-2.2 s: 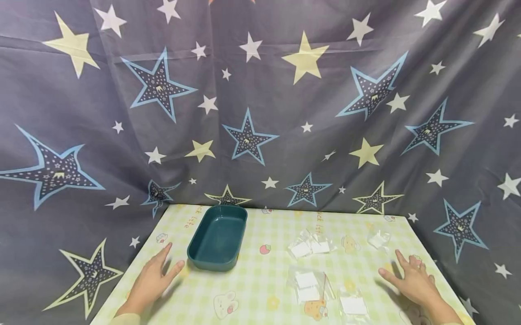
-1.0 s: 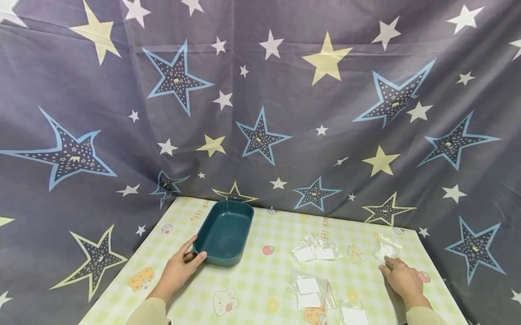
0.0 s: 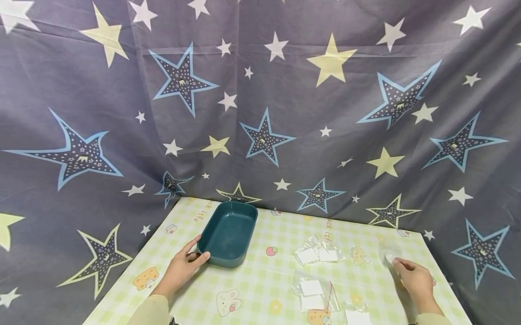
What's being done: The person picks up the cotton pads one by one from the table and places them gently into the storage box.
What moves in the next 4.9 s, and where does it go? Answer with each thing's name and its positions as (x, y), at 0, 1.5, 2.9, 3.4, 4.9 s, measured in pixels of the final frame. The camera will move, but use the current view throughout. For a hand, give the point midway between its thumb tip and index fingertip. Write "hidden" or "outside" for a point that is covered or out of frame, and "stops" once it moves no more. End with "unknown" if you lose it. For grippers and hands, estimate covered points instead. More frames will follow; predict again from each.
cotton pad in clear bag: (390, 256) (380, 248) (313, 226) (272, 231) (229, 243)
right hand: (388, 257) (380, 249) (310, 226) (268, 226) (240, 239)

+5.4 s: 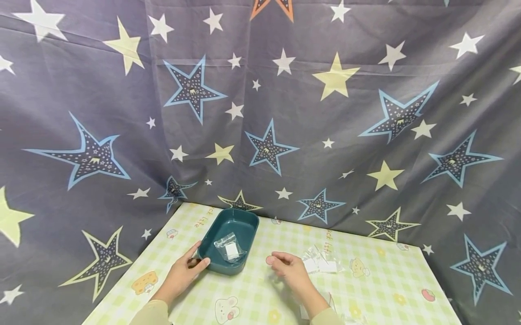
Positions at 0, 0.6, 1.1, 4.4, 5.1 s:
cotton pad in clear bag: hidden hidden hidden (353, 302) (345, 265)
right hand: (265, 254) (314, 263) (328, 295) (351, 305) (344, 267)

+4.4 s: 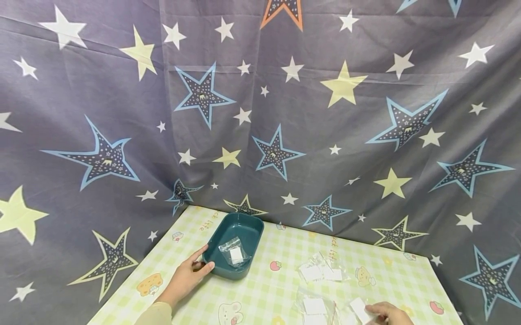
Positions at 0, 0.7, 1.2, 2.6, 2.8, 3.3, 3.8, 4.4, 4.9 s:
cotton pad in clear bag: (359, 311) (351, 272) (322, 252) (239, 232) (232, 248) stops
right hand: (356, 314) (350, 274) (322, 255) (246, 236) (245, 238) (249, 237) (280, 248) (328, 280) (319, 298)

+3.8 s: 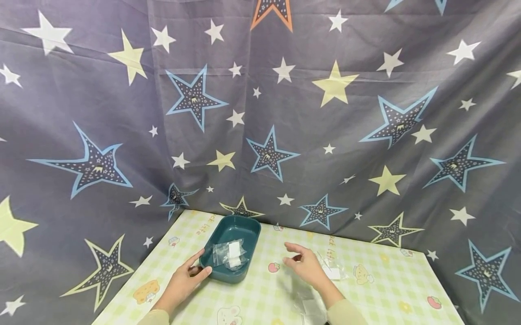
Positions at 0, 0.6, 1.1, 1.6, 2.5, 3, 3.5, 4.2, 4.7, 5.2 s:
cotton pad in clear bag: (311, 306) (311, 306) (311, 306) (312, 307) (326, 301) (328, 300) (333, 279) (310, 252) (276, 238) (252, 236)
right hand: (277, 250) (327, 280) (318, 298) (314, 298) (325, 299) (327, 297) (333, 276) (308, 246) (275, 233) (250, 233)

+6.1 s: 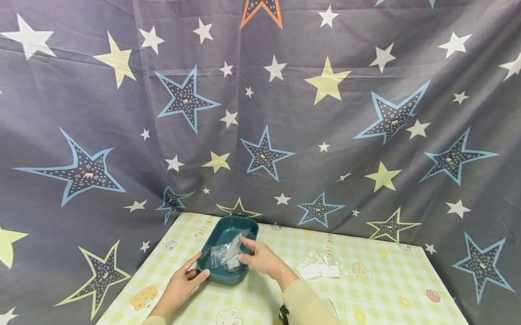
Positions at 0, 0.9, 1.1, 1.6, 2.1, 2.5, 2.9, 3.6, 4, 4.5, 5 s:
right hand: (233, 246) (238, 259) (247, 263) (288, 278) (319, 296) (314, 310) stops

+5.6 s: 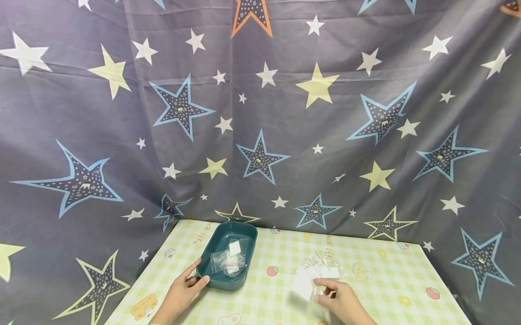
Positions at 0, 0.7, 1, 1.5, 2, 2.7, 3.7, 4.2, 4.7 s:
cotton pad in clear bag: (304, 286) (282, 262) (277, 255) (269, 250) (256, 245) (235, 246) (230, 250) (220, 269) (221, 269)
right hand: (306, 288) (283, 267) (277, 261) (268, 256) (257, 250) (237, 252) stops

